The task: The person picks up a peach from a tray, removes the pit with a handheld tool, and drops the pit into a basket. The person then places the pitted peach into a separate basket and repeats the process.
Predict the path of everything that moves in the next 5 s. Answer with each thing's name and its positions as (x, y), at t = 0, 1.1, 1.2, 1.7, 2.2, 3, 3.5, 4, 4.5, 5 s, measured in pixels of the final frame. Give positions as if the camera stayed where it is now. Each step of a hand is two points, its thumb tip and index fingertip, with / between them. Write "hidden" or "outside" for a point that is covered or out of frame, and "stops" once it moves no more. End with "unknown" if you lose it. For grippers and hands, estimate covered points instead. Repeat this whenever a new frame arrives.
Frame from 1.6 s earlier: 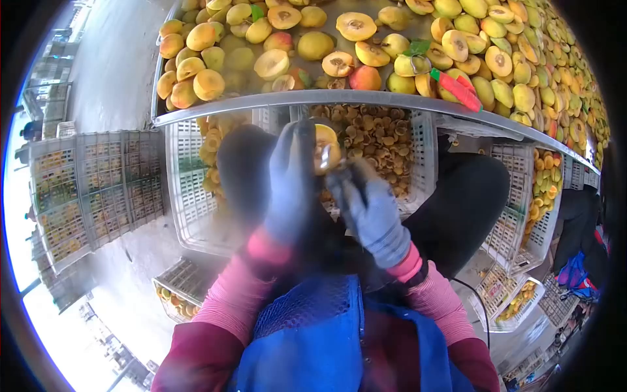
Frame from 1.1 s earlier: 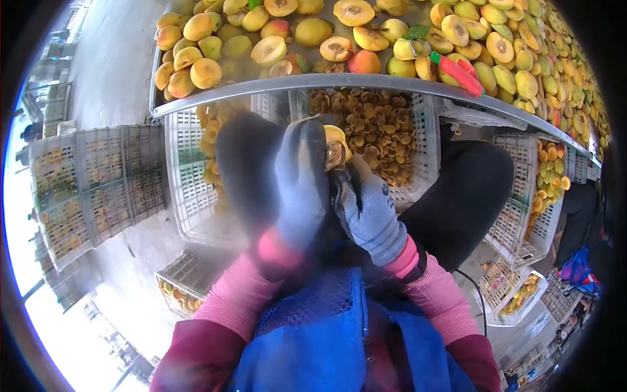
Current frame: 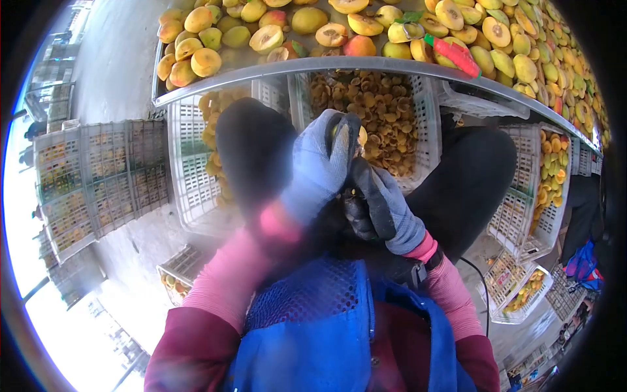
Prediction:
black-handled pitting tool: (355, 186) (353, 196) (355, 198) (372, 187) (358, 180) (336, 179) (320, 184) (358, 151) (405, 105) (368, 144)
yellow peach half: (361, 137) (351, 155) (352, 158) (318, 160) hidden hidden hidden hidden hidden hidden
orange peach half: (331, 34) (331, 34) (331, 34) (331, 34) (331, 34) (331, 34) (331, 34) (334, 34) (362, 104) (349, 125)
peach pit with yellow flesh: hidden hidden hidden (361, 152) (346, 151) (329, 159) (313, 154) hidden hidden hidden
left hand: (346, 131)/(350, 123) (350, 159)/(355, 136) (352, 167)/(355, 146) (309, 142)/(312, 130) (206, 185)/(205, 175) (255, 200)/(253, 201) (194, 161)/(192, 153) (333, 33)/(317, 16) (377, 95)/(374, 86) (343, 118)/(343, 114)
right hand: (350, 178)/(343, 186) (355, 168)/(345, 206) (358, 172)/(360, 211) (381, 163)/(363, 194) (363, 158)/(354, 186) (337, 163)/(333, 185) (332, 169)/(321, 199) (351, 157)/(349, 167) (392, 111)/(389, 95) (352, 153)/(358, 132)

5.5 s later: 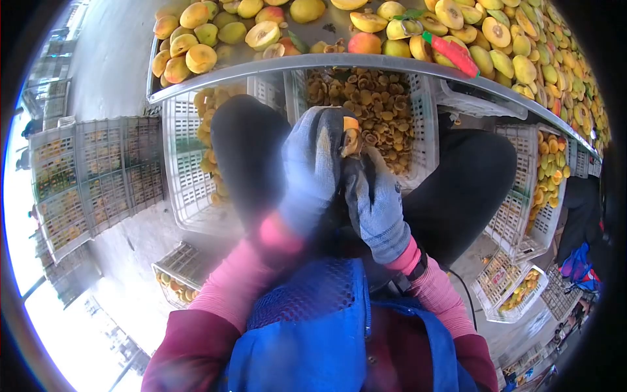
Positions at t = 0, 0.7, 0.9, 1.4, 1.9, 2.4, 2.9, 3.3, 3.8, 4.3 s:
black-handled pitting tool: (357, 169) (359, 190) (393, 192) (363, 175) (371, 140) (358, 148) (354, 29) (343, 37) stops
red-handled pitting tool: (451, 53) (451, 53) (451, 53) (451, 53) (451, 53) (451, 53) (451, 53) (419, 25) (447, 89) (351, 252)
orange peach half: (350, 135) (361, 153) (340, 149) hidden hidden hidden hidden hidden hidden hidden
pale yellow peach half: (263, 35) (263, 35) (263, 35) (263, 35) (302, 49) (336, 110) (313, 113) (312, 108) (317, 94) (308, 95)
left hand: (334, 123)/(342, 115) (364, 150)/(369, 145) (339, 150)/(341, 141) (198, 122)/(196, 111) (303, 54)/(290, 30) (301, 82)/(334, 79) (308, 121)/(297, 86) (304, 96)/(303, 86) (275, 82)/(311, 72) (270, 85)/(312, 80)
right hand: (353, 178)/(364, 148) (372, 164)/(360, 206) (406, 164)/(390, 208) (369, 147)/(350, 173) (377, 114)/(360, 135) (348, 147)/(350, 127) (348, 30)/(366, 19) (415, 35)/(428, 14) (465, 41)/(440, 41) (335, 225)/(313, 232)

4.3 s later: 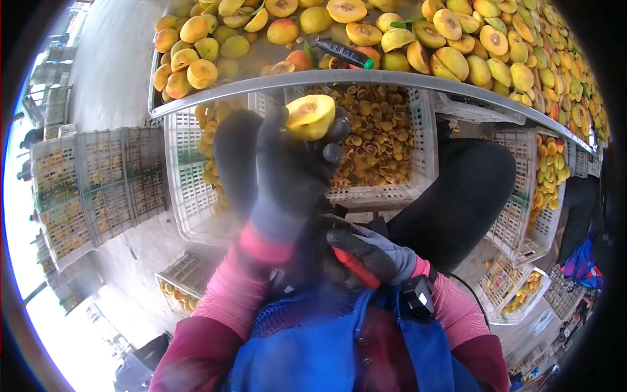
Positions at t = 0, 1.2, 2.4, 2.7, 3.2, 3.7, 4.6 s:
red-handled pitting tool: (354, 265) (364, 194) (384, 174) (379, 162) (368, 184) stops
pale yellow peach half: (310, 116) (350, 165) (360, 149) (346, 165) (354, 156) (357, 156) (364, 159)
left hand: (273, 107)/(313, 101) (348, 155)/(348, 145) (371, 159)/(363, 129) (345, 161)/(353, 141) (344, 153)/(342, 130) (352, 160)/(346, 134) (369, 151)/(372, 141)
right hand: (337, 241)/(317, 247) (356, 200)/(362, 181) (366, 189)/(369, 166) (368, 175)/(371, 151) (361, 194)/(370, 183) (362, 193)/(372, 171) (363, 191)/(353, 182)

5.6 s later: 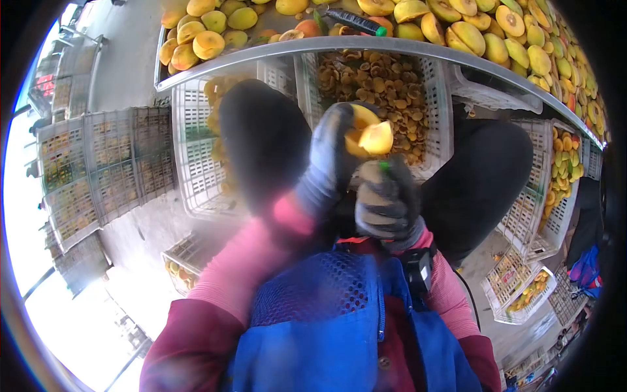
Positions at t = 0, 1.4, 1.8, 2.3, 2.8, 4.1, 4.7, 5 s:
red-handled pitting tool: (384, 171) (420, 113) (399, 131) (393, 151) (391, 175) (383, 179) (396, 152) (432, 128)
large yellow peach half: hidden (402, 50) (381, 88) (389, 114) (379, 126) (276, 129) hidden hidden
golden peach half: (376, 6) (376, 6) (376, 6) (376, 6) (376, 6) (376, 6) (386, 1) (419, 97)
left hand: (353, 123)/(352, 113) (392, 49)/(382, 20) (375, 64)/(374, 62) (385, 104)/(386, 88) (384, 117)/(385, 109) (267, 124)/(261, 107) (388, 8)/outside (411, 98)/(432, 53)
right hand: (394, 152)/(395, 185) (417, 116)/(413, 99) (394, 140)/(402, 116) (387, 162)/(394, 138) (393, 149)/(395, 184) (392, 153)/(375, 162) (406, 125)/(386, 142) (445, 102)/(414, 106)

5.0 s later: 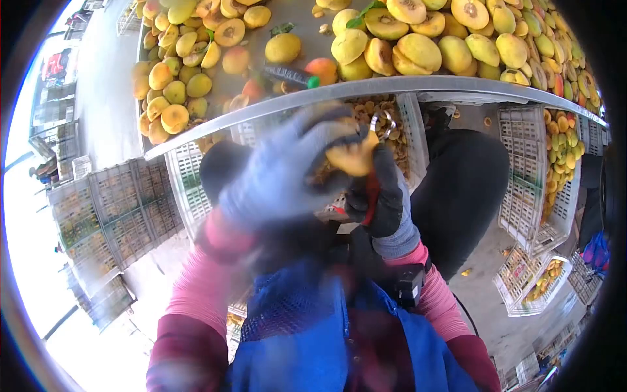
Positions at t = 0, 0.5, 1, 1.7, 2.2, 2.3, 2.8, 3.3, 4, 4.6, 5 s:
red-handled pitting tool: (374, 181) (335, 206) (333, 219) (335, 242) (337, 208) (346, 200) (340, 182) (337, 229) (344, 220) (340, 194) (337, 196)
golden peach half: (353, 155) (317, 175) (326, 196) (242, 192) hidden hidden hidden hidden hidden hidden hidden
yellow-green peach half: (283, 48) (283, 48) (283, 48) (283, 48) (289, 39) (288, 29) (324, 153) (327, 177) (225, 185) hidden hidden
left hand: (336, 167)/(347, 116) (295, 174)/(308, 158) (313, 199)/(320, 178) (221, 187)/(230, 177) (292, 45)/(276, 22) (294, 39)/(283, 16) (308, 147)/(320, 128) (328, 182)/(331, 158) (218, 180)/(215, 163) (241, 67)/(227, 45) (246, 72)/(232, 39)
right hand: (384, 152)/(356, 159) (330, 214)/(335, 194) (328, 230)/(325, 223) (339, 214)/(336, 248) (340, 182)/(325, 207) (349, 174)/(332, 199) (333, 195)/(332, 168) (334, 217)/(322, 227) (346, 196)/(345, 229) (343, 170)/(329, 195) (338, 172)/(326, 197)

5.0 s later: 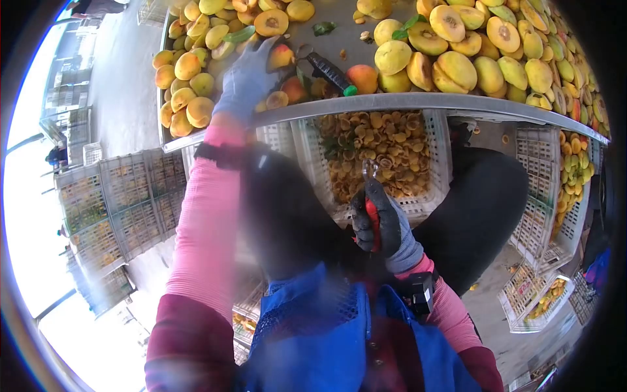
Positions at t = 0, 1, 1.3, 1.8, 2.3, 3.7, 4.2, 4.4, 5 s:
red-handled pitting tool: (371, 206) (368, 219) (369, 227) (371, 259) (377, 237) (378, 213) (379, 223) (380, 225) (386, 204)
red-blushed peach half: (280, 57) (356, 187) (365, 205) (356, 202) (231, 168) hidden hidden hidden hidden
greenish-yellow peach half: (393, 57) (393, 57) (393, 57) (393, 57) (393, 57) (373, 185) (370, 195) (375, 196) (348, 200)
left hand: (282, 71)/(270, 35) (348, 192)/(348, 172) (349, 206)/(354, 186) (364, 207)/(368, 189) (247, 166)/(225, 149) (362, 188)/(364, 165) (368, 210)/(362, 178) (363, 199)/(366, 177) (352, 193)/(357, 173)
right hand: (375, 182)/(360, 205) (359, 232)/(365, 205) (361, 240)/(359, 225) (372, 237)/(357, 266) (381, 214)/(376, 244) (367, 227)/(368, 203) (372, 238)/(374, 211) (370, 235)/(363, 217) (372, 216)/(379, 193)

